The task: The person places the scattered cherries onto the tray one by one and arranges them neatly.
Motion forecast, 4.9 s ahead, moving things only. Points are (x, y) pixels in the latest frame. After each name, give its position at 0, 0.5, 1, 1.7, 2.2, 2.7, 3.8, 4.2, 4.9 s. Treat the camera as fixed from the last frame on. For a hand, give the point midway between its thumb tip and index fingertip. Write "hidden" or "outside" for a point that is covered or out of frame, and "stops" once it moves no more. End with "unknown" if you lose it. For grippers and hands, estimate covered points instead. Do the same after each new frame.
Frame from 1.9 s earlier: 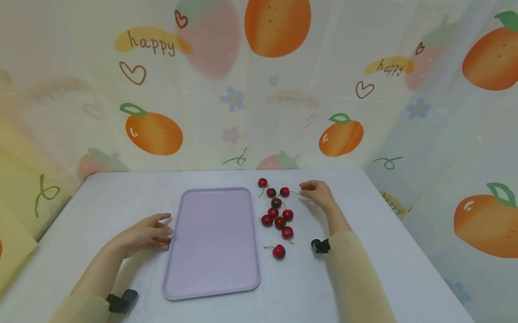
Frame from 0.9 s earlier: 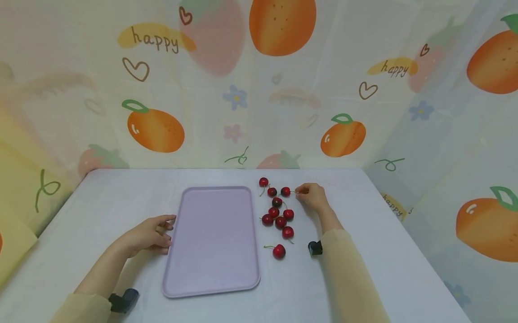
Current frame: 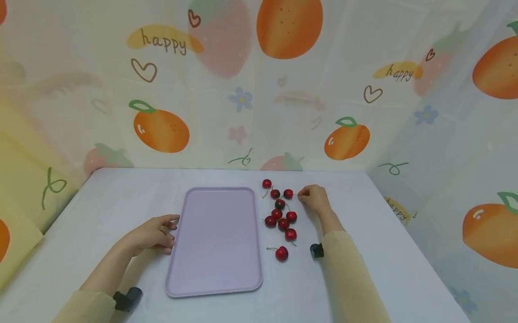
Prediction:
red cherry with stem: (288, 194) (286, 188) (280, 184) (262, 177) (240, 180) (217, 187) (195, 195) (197, 197) (196, 200)
right hand: (294, 196) (293, 192) (286, 188) (268, 180) (247, 182) (226, 187) (205, 195) (206, 196) (206, 199)

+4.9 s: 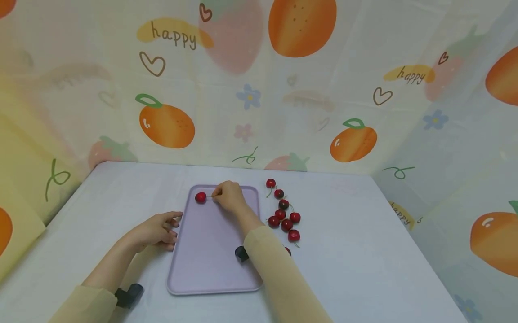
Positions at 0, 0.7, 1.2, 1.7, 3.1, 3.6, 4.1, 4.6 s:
right hand: (210, 197) (214, 193) (226, 178) (236, 180) (287, 200) (289, 205) stops

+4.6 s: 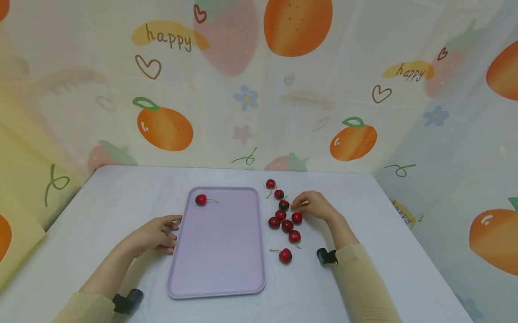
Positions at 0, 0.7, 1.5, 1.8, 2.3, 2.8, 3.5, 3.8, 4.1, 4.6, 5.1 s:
red cherry with stem: (297, 217) (294, 217) (292, 211) (292, 209) (286, 209) (277, 206) (259, 204) (250, 206) (244, 203) (232, 204) (221, 202)
right hand: (289, 209) (291, 210) (295, 209) (294, 207) (288, 207) (281, 205) (263, 203) (255, 203) (248, 201) (236, 203) (227, 201)

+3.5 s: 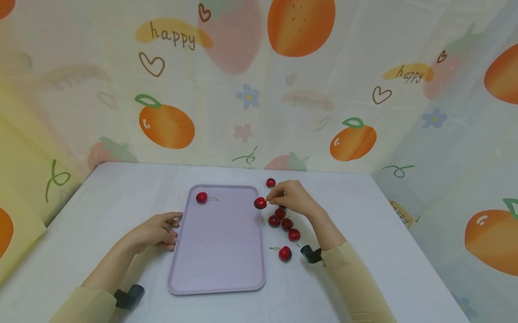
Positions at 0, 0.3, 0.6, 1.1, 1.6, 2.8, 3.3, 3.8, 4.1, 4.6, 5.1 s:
red cherry with stem: (260, 203) (251, 204) (245, 201) (233, 203) (222, 200) (199, 209) (199, 211) stops
right hand: (264, 201) (255, 201) (249, 200) (237, 201) (228, 199) (206, 207) (206, 210) stops

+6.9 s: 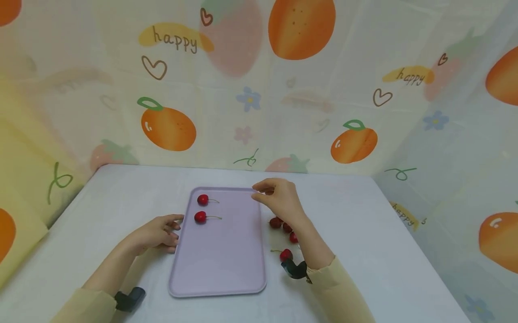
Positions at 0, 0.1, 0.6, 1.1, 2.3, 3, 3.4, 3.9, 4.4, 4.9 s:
red cherry with stem: (286, 256) (286, 256) (286, 256) (286, 256) (286, 257) (273, 246) (261, 238) (244, 237) (229, 231) (216, 230)
right hand: (248, 193) (252, 196) (269, 216) (275, 243) (278, 258) (263, 244) (251, 238) (236, 235) (220, 227) (207, 222)

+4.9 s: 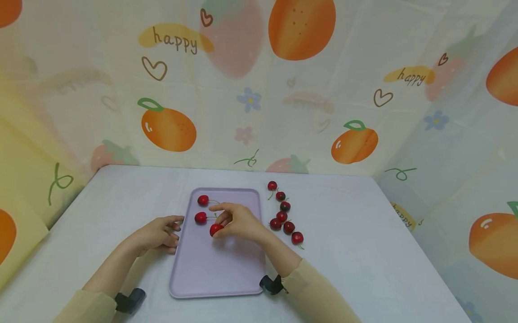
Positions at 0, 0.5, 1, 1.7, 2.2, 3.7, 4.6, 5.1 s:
red cherry with stem: (216, 231) (213, 232) (211, 240) (206, 240) (202, 232) stops
right hand: (208, 222) (207, 226) (208, 234) (212, 234) (210, 233) (211, 229) (240, 213) (268, 211)

